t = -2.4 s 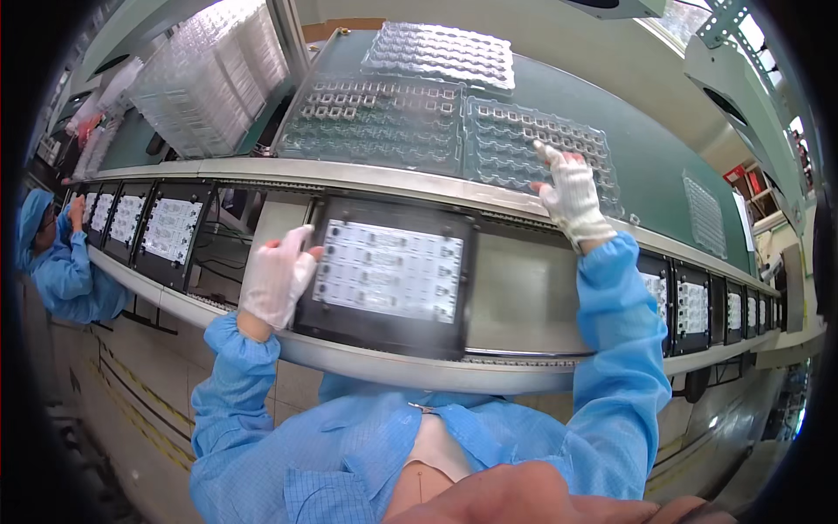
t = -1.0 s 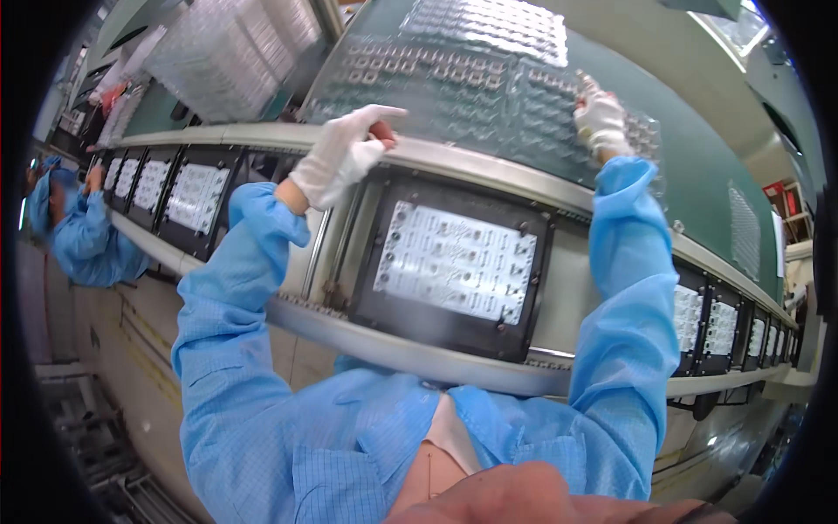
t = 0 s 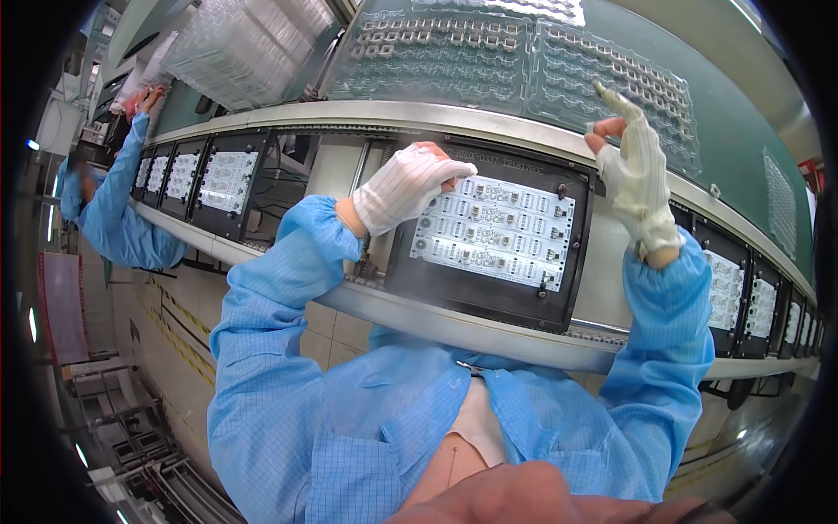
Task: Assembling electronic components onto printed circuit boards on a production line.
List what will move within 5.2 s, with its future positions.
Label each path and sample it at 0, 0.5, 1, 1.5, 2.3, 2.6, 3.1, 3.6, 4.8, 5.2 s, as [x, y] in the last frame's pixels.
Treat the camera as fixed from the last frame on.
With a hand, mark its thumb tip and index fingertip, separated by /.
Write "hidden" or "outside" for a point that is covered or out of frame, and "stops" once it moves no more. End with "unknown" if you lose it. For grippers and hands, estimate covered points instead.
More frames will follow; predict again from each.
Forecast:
small square metal component: [591, 127] [571, 197] [562, 201] [563, 197] hidden hidden [579, 201] stops
small square metal component: hidden hidden hidden hidden hidden hidden hidden hidden [591, 168] [586, 217]
small square metal component: [448, 185] [442, 186] [436, 187] hidden hidden [482, 174] stops
small square metal component: hidden hidden hidden hidden hidden hidden hidden [417, 101] [466, 203] [471, 205]
left hand: [451, 184]/[476, 168] [437, 187]/[472, 172] [434, 187]/[462, 172] [455, 187]/[475, 175] [491, 197]/[515, 178] [475, 146]/[490, 129] [393, 44]/[408, 31] [414, 101]/[438, 69] [459, 203]/[491, 186] [473, 213]/[501, 194]
right hand: [596, 136]/[601, 89] [572, 208]/[586, 161] [563, 217]/[576, 167] [583, 218]/[571, 159] [636, 231]/[605, 179] [617, 224]/[594, 193] [659, 171]/[644, 135] [676, 110]/[663, 80] [600, 181]/[600, 144] [599, 230]/[587, 177]

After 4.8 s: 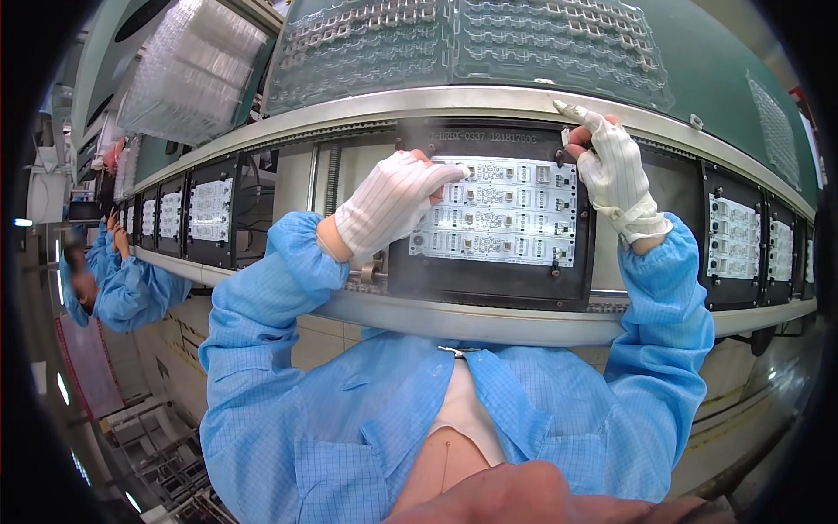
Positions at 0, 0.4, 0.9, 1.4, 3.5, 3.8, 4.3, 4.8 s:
small square metal component: [566, 135] [558, 194] hidden hidden [540, 193] stops
small square metal component: hidden hidden hidden hidden [596, 116] [606, 127] [587, 129] [570, 154]
small square metal component: hidden hidden hidden hidden [396, 199] [438, 199] hidden hidden
left hand: [431, 196]/[460, 172] [448, 203]/[472, 179] [431, 186]/[442, 164] [416, 254]/[430, 251] [410, 184]/[428, 150] [438, 189]/[455, 168] [434, 191]/[452, 178] [442, 195]/[465, 183]
right hand: [581, 147]/[571, 107] [587, 201]/[563, 146] [586, 209]/[547, 158] [585, 201]/[553, 172] [601, 118]/[613, 89] [602, 123]/[613, 94] [583, 125]/[594, 99] [575, 154]/[582, 116]

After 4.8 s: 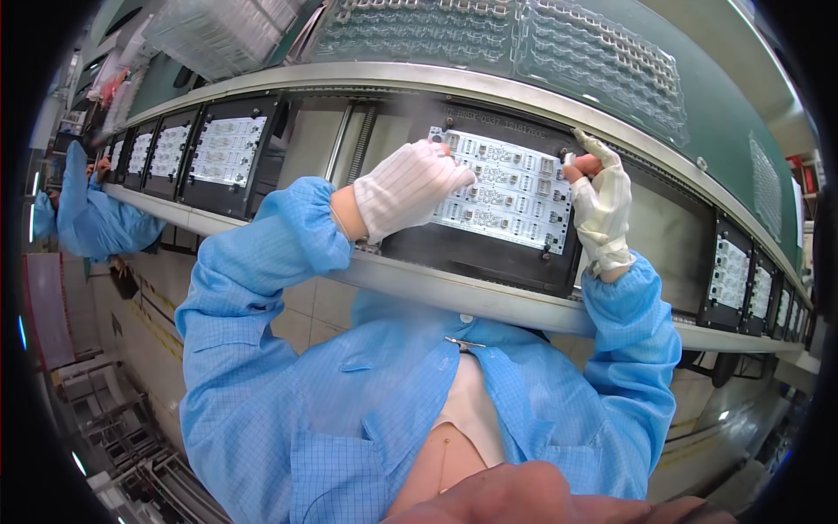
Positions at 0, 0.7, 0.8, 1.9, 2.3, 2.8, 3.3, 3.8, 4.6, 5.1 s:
small square metal component: [570, 160] [544, 207] [544, 206] [534, 208] [534, 208] [534, 208] [534, 208] [534, 208] [534, 208] hidden
small square metal component: hidden hidden hidden hidden hidden [622, 105] [586, 116] [581, 115] [555, 200] [541, 234]
small square metal component: hidden hidden hidden hidden hidden [431, 161] [429, 195] [438, 204] [432, 207] [432, 207]
left hand: [443, 183]/[466, 176] [437, 158]/[456, 139] [438, 158]/[457, 141] [387, 4]/outside [385, 24]/[407, 0] [437, 168]/[455, 145] [427, 197]/[446, 178] [429, 203]/[452, 187] [426, 196]/[446, 178] [427, 172]/[452, 151]
right hand: [569, 170]/[581, 138] [571, 224]/[543, 183] [572, 222]/[543, 181] [637, 136]/[631, 103] [625, 66]/[612, 45] [629, 114]/[636, 91] [587, 121]/[601, 100] [580, 117]/[594, 103] [574, 208]/[567, 154] [561, 245]/[531, 201]

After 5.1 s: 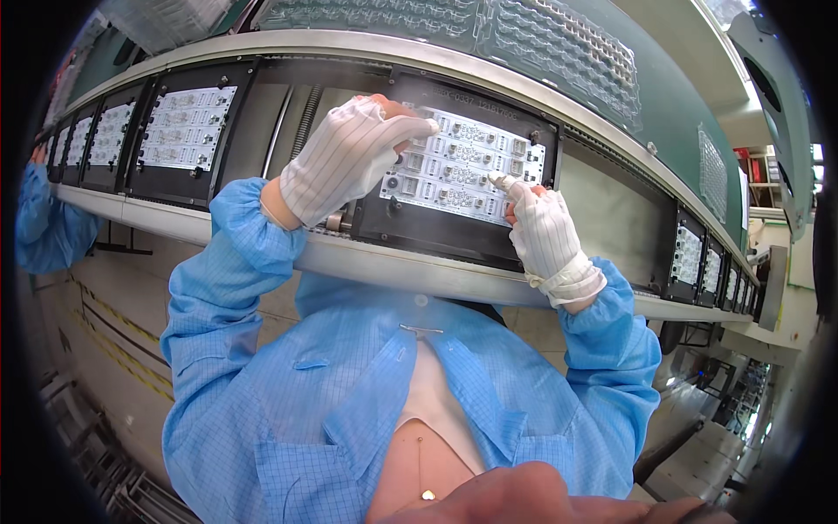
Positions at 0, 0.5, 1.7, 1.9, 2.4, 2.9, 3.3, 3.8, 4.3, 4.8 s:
left hand: [397, 148]/[429, 127] [403, 141]/[422, 121] [399, 97]/[437, 89] [416, 144]/[448, 133] [415, 161]/[441, 152] [407, 182]/[441, 172] [418, 201]/[442, 191] [395, 159]/[433, 151] [376, 139]/[411, 131] [363, 129]/[391, 106]
right hand: [525, 219]/[498, 177] [513, 218]/[488, 184] [531, 160]/[510, 131] [517, 159]/[500, 133] [508, 167]/[498, 141] [506, 190]/[493, 164] [509, 210]/[493, 182] [530, 185]/[506, 157] [526, 102]/[491, 58] [513, 134]/[481, 91]

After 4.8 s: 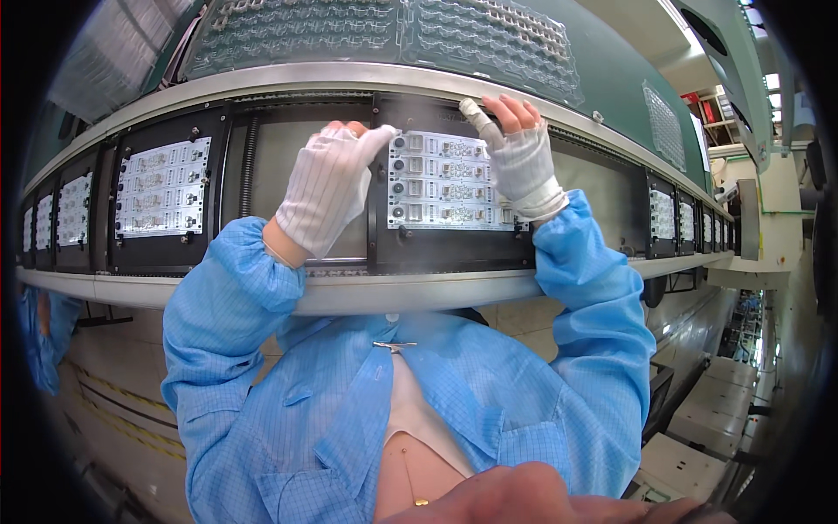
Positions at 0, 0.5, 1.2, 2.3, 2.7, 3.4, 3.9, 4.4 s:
black carrier pallet with white circuit boards: [453, 182] [464, 182] [476, 185] [476, 185] [476, 185] [476, 185] [462, 188] [494, 188]
left hand: [358, 160]/[385, 133] [359, 175]/[386, 141] [365, 174]/[387, 157] [411, 176]/[414, 168] [393, 172]/[408, 146] [388, 188]/[398, 153] [403, 232]/[398, 149] [456, 231]/[463, 162]
right hand: [498, 139]/[466, 105] [472, 138]/[443, 91] [430, 95]/[389, 58] [475, 185]/[451, 146] [479, 201]/[444, 165] [478, 226]/[450, 190] [535, 190]/[554, 160] [556, 183]/[561, 152]

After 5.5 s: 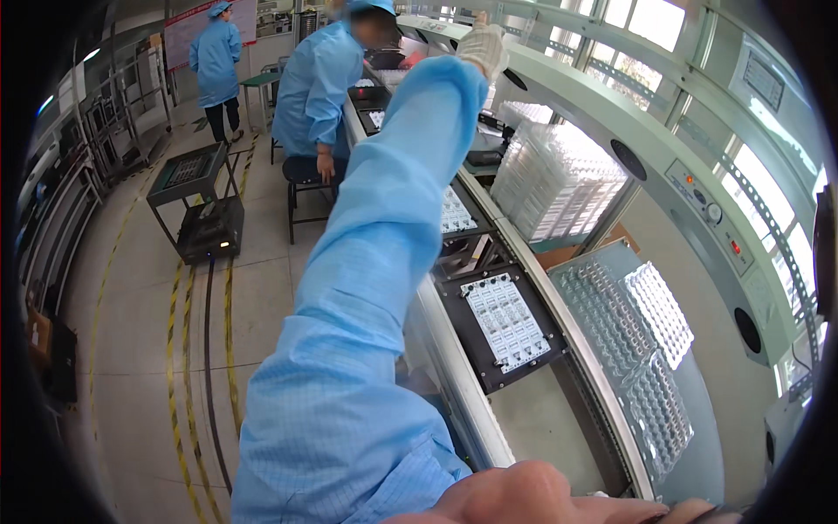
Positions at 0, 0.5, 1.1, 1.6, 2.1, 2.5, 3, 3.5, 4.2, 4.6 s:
black carrier pallet with white circuit boards: [505, 322] [505, 322] [505, 322] [455, 380] [488, 455] [502, 437] stops
left hand: [507, 56]/[502, 34] [664, 102]/[660, 93] [564, 440]/[580, 439] [420, 308]/[434, 293] [467, 358]/[492, 338] [388, 221]/[394, 201] [438, 190]/[443, 154] [613, 174]/[644, 153] [537, 272]/[555, 279] [529, 263]/[551, 264]
right hand: [583, 500]/[590, 498] [580, 520]/outside outside outside [579, 448]/[586, 432] [596, 456]/[597, 435] [593, 453]/[595, 432] [563, 480]/[563, 460] [540, 518]/[552, 501] [626, 433]/[639, 415]

